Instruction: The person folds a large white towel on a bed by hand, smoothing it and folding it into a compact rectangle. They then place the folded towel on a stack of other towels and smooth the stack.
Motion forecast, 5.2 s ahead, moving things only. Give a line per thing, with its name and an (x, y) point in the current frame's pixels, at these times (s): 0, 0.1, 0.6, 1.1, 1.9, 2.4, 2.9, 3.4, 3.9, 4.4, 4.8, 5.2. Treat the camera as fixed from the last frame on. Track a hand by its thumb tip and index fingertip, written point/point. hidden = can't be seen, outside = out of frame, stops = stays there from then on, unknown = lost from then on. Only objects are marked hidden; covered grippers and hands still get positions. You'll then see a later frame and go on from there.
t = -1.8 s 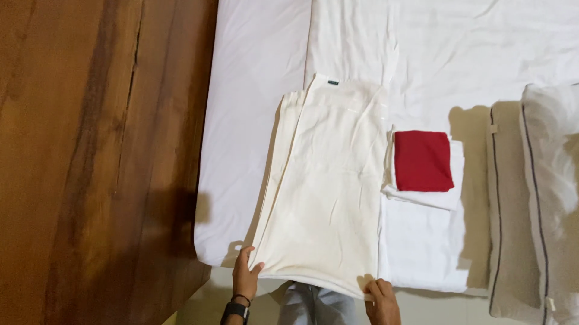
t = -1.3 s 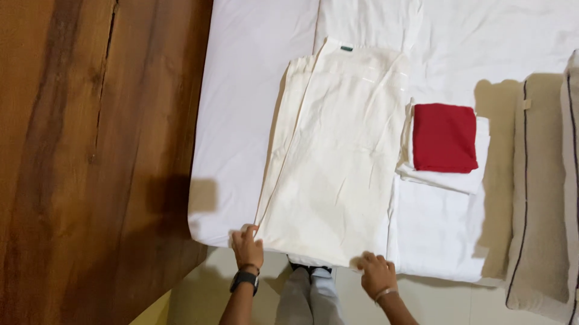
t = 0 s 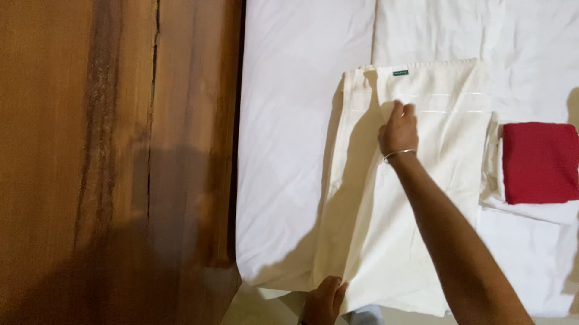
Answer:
large cream-white towel: (403, 185) (403, 184) (407, 183) (410, 180) (411, 197) (414, 202) (410, 198) (415, 204) stops
left hand: (345, 289)/(339, 287) (345, 292)/(339, 290) (337, 278)/(332, 278) (344, 285)/(332, 272) (316, 284)/(313, 288) (332, 290)/(329, 275) (314, 284)/(312, 272) (367, 288)/(366, 275) (375, 260)/(370, 237) (354, 236)/(340, 219) (340, 199)/(333, 206) (323, 199)/(317, 199)
right hand: (393, 127)/(397, 102) (399, 111)/(397, 91) (362, 96)/(357, 88) (356, 121)/(361, 108) (396, 221)/(395, 202) (389, 306)/(396, 275) (426, 308)/(423, 304) (408, 293)/(408, 275) (387, 263)/(403, 242) (432, 263)/(443, 244) (377, 223)/(387, 200) (373, 222)/(379, 199)

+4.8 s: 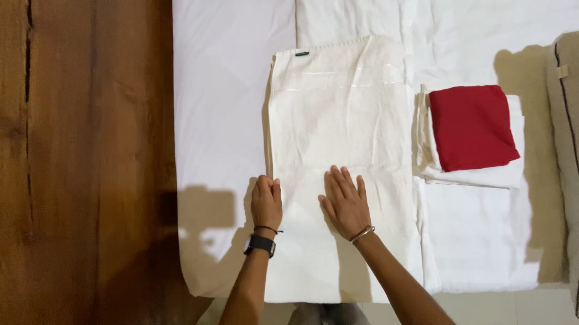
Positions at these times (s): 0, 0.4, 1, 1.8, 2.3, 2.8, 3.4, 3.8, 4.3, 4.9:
large cream-white towel: (342, 172) (340, 172) (336, 168) (337, 153) (337, 146) (338, 145) (342, 143) (341, 146) (340, 145) (339, 126)
left hand: (279, 180)/(273, 187) (264, 183)/(259, 184) (330, 168)/(326, 148) (330, 122)/(329, 104) (324, 112)/(320, 92) (320, 111)/(321, 92) (315, 116)/(305, 107) (313, 114)/(303, 102) (313, 114)/(309, 112) (317, 109)/(318, 95)
right hand: (318, 197)/(326, 173) (310, 196)/(313, 172) (337, 175)/(339, 149) (338, 116)/(340, 95) (340, 101)/(350, 80) (366, 73)/(383, 65) (345, 133)/(355, 131) (357, 121)/(348, 117) (374, 99)/(387, 93) (393, 71)/(385, 55)

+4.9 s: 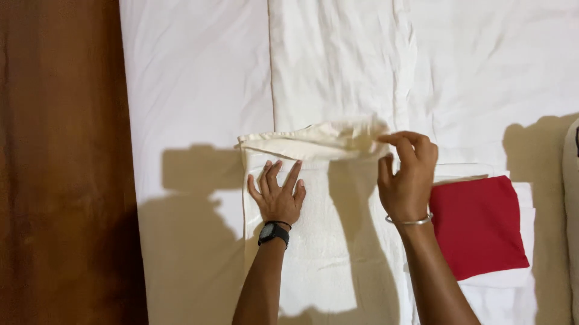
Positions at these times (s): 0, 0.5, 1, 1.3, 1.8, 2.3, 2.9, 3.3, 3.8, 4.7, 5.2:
left hand: (300, 178)/(301, 162) (300, 181)/(301, 165) (287, 171)/(269, 155) (266, 149)/(240, 146) (328, 205)/(323, 201) (296, 195)/(301, 181) (245, 175)/(240, 158) (305, 195)/(306, 179) (312, 170)/(308, 146) (323, 222)/(319, 194) (306, 196)/(296, 171)
right hand: (388, 156)/(378, 141) (326, 161)/(327, 140) (319, 172)/(336, 150) (324, 177)/(331, 156) (326, 187)/(354, 170) (325, 189)/(334, 185) (326, 186)/(331, 165) (325, 188)/(328, 164) (321, 173)/(323, 144) (318, 219)/(319, 187) (339, 176)/(353, 149)

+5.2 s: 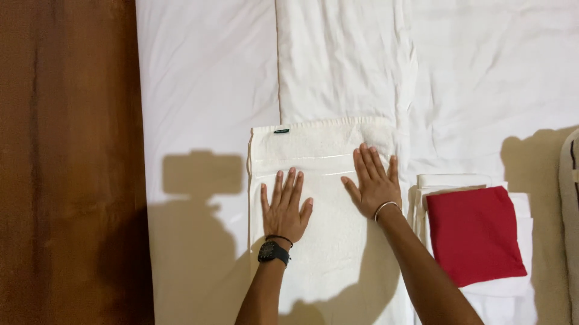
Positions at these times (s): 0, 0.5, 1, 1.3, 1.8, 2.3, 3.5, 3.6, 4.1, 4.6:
large cream-white towel: (327, 230) (325, 228) (325, 225) (326, 224) (326, 218) (327, 226) stops
left hand: (310, 199)/(301, 174) (301, 174)/(286, 154) (319, 166)/(320, 142) (305, 149)/(299, 126) (301, 139)/(295, 119) (319, 198)/(316, 173) (314, 292)/(312, 267) (315, 292)/(313, 265) (315, 315)/(318, 296) outside
right hand: (343, 179)/(357, 153) (345, 147)/(360, 124) (324, 162)/(330, 137) (331, 137)/(350, 111) (339, 128)/(352, 106) (327, 192)/(334, 164) (321, 297)/(319, 269) (323, 296)/(326, 265) (337, 315)/(333, 291) outside

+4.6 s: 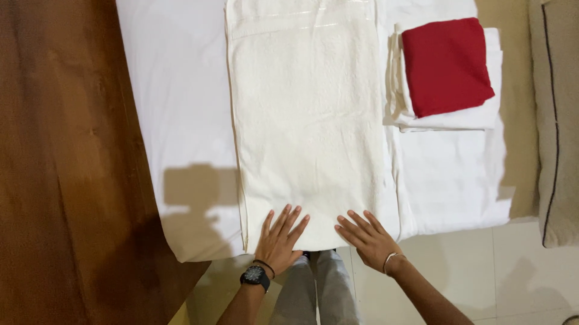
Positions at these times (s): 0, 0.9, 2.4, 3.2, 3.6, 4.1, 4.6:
large cream-white towel: (309, 113) (312, 115) (306, 124) (310, 119) (311, 120) (317, 136) (318, 149)
left hand: (300, 251)/(306, 216) (258, 246)/(261, 232) (250, 260)/(248, 253) (243, 257)/(234, 239) (245, 256)/(244, 239) (241, 266)/(244, 265) (236, 280)/(250, 259)
right hand: (356, 241)/(337, 225) (340, 248)/(332, 234) (263, 250)/(268, 247) (333, 237)/(313, 222) (383, 245)/(371, 224) (404, 268)/(390, 256) (413, 282)/(398, 266)

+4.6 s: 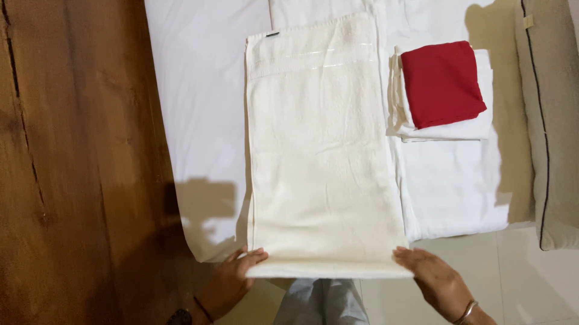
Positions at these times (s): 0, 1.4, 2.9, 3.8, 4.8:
large cream-white towel: (321, 152) (316, 111) (312, 112) (311, 108) (311, 108)
left hand: (247, 275)/(260, 255) (253, 158)/(253, 159) (246, 152)/(243, 155) (279, 136)/(271, 124) (278, 128)/(268, 109)
right hand: (411, 271)/(397, 257) (381, 148)/(384, 146) (374, 140)/(380, 145) (353, 136)/(358, 116) (331, 138)/(349, 112)

